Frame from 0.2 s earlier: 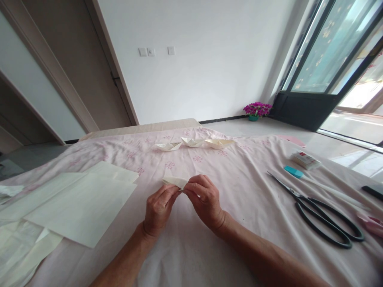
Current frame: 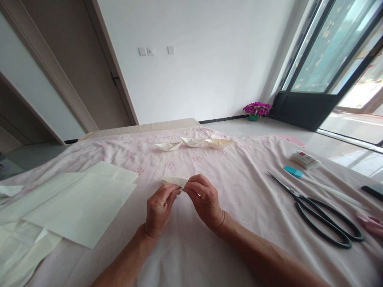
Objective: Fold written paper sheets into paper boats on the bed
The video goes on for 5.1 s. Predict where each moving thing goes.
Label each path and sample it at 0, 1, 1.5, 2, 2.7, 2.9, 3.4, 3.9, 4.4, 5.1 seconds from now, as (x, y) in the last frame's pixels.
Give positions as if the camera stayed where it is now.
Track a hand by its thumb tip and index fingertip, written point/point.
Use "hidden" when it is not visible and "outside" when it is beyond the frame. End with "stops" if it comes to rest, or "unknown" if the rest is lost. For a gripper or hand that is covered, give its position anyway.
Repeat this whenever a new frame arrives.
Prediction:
partly folded cream paper sheet: (177, 183) (174, 181) (172, 181) (170, 180) (181, 192) (186, 192) stops
left hand: (178, 191)/(181, 188) (177, 190)/(179, 189) (177, 190)/(181, 185) (178, 190)/(182, 187) (179, 207)/(182, 200) (182, 202)/(187, 190) (186, 193)/(189, 182) (184, 188)/(186, 179) (188, 194)/(182, 188) (189, 190)/(181, 193)
right hand: (185, 188)/(182, 189) (185, 188)/(185, 191) (182, 189)/(181, 194) (182, 186)/(185, 188) (197, 191)/(191, 179) (197, 190)/(190, 178) (196, 190)/(194, 184) (197, 188)/(194, 183) (196, 190)/(196, 191) (195, 191)/(194, 189)

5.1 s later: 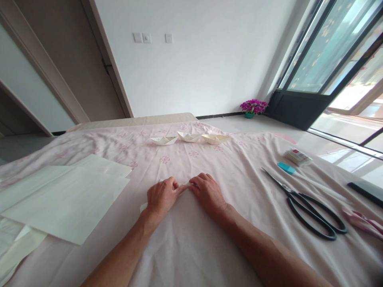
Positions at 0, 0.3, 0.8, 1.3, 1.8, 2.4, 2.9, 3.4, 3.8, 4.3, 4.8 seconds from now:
partly folded cream paper sheet: (182, 187) (182, 187) (183, 187) (183, 186) (182, 187) (183, 191) (184, 191) (183, 191) (182, 192) (165, 214) (180, 214)
left hand: (185, 185)/(176, 188) (180, 179)/(175, 189) (182, 184)/(181, 189) (185, 186)/(184, 188) (185, 187)/(182, 184) (182, 183)/(181, 189) (181, 183)/(180, 187) (182, 185)/(179, 183) (181, 185)/(179, 183) (182, 187)/(177, 189) (181, 182)/(178, 183)
right hand: (191, 186)/(190, 185) (191, 187)/(190, 181) (193, 187)/(192, 182) (190, 187)/(187, 184) (190, 187)/(188, 189) (192, 185)/(193, 189) (192, 184)/(195, 187) (190, 185)/(195, 186) (192, 186)/(195, 185) (196, 179)/(194, 181) (185, 184)/(190, 193)

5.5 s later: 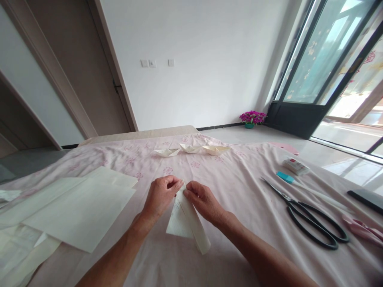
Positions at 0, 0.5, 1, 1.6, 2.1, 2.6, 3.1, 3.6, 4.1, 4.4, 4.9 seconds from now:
partly folded cream paper sheet: (186, 217) (170, 199) (172, 194) (179, 195) (182, 189) (182, 190) (181, 188) (182, 188) (181, 188) (180, 188) (181, 191)
left hand: (183, 181)/(181, 189) (155, 180)/(154, 183) (150, 191)/(157, 194) (177, 214)/(180, 197) (173, 196)/(183, 193) (178, 200)/(182, 195) (176, 200)/(190, 189) (175, 201)/(183, 195) (175, 202)/(181, 199) (176, 203)/(183, 195) (182, 207)/(183, 195)
right hand: (186, 191)/(189, 197) (187, 199)/(188, 200) (190, 198)/(185, 200) (193, 203)/(189, 202) (187, 207)/(187, 205) (188, 205)/(186, 202) (190, 205)/(184, 203) (187, 203)/(185, 205) (184, 202)/(186, 202) (184, 202)/(185, 201) (188, 198)/(186, 196)

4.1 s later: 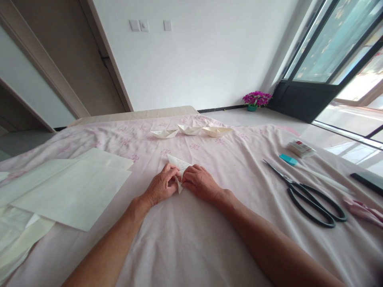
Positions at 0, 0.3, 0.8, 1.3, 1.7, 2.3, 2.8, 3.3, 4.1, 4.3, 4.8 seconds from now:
partly folded cream paper sheet: (180, 170) (179, 170) (180, 173) (180, 173) (180, 174) (178, 178) (173, 189) (184, 187) (187, 184) stops
left hand: (173, 184)/(180, 181) (174, 185)/(181, 177) (181, 188)/(181, 177) (182, 191)/(181, 171) (183, 192)/(182, 171) (166, 166)/(166, 163) (162, 197)/(164, 199) (181, 188)/(180, 183) (186, 187)/(181, 184) (186, 186)/(181, 181) (188, 188)/(184, 181)
right hand: (182, 184)/(184, 184) (182, 184)/(183, 183) (187, 180)/(185, 178) (183, 181)/(185, 174) (185, 178)/(187, 172) (185, 180)/(188, 174) (185, 182)/(187, 176) (195, 177)/(195, 173) (195, 183)/(195, 181) stops

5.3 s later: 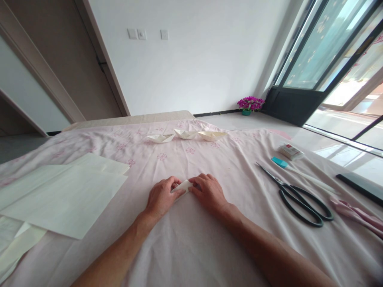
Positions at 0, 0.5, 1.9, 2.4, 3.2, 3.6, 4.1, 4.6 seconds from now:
left hand: (183, 190)/(180, 184) (184, 189)/(182, 190) (184, 188)/(181, 192) (181, 187)/(179, 192) (181, 186)/(180, 186) (180, 190)/(182, 189) (172, 199)/(179, 196) unknown
right hand: (192, 188)/(189, 182) (192, 189)/(189, 186) (192, 188)/(192, 189) (193, 185)/(196, 189) (192, 187)/(194, 185) (197, 185)/(195, 185) (188, 196)/(188, 196) (188, 188)/(183, 190)

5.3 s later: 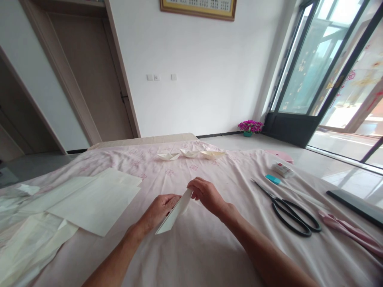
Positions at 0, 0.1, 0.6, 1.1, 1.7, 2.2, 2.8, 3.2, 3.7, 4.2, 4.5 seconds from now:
partly folded cream paper sheet: (176, 211) (177, 213) (178, 210) (182, 213) (177, 195) (175, 199) (173, 205) (174, 205) (173, 205) (176, 203) (179, 201)
left hand: (181, 197)/(186, 202) (181, 198)/(186, 201) (179, 196)/(185, 199) (183, 205)/(187, 205) (172, 192)/(177, 186) (167, 193)/(173, 187) (162, 202)/(174, 191) (163, 205)/(177, 196) (161, 210)/(177, 199) (177, 208)/(177, 203) (179, 213)/(180, 199)
right hand: (194, 189)/(188, 192) (195, 190)/(188, 192) (197, 189)/(187, 190) (191, 189)/(184, 190) (181, 197)/(186, 175) (182, 192)/(174, 191) (184, 200)/(176, 193) (182, 206)/(176, 203) (183, 211)/(180, 211) (184, 212)/(181, 213) (190, 207)/(181, 210)

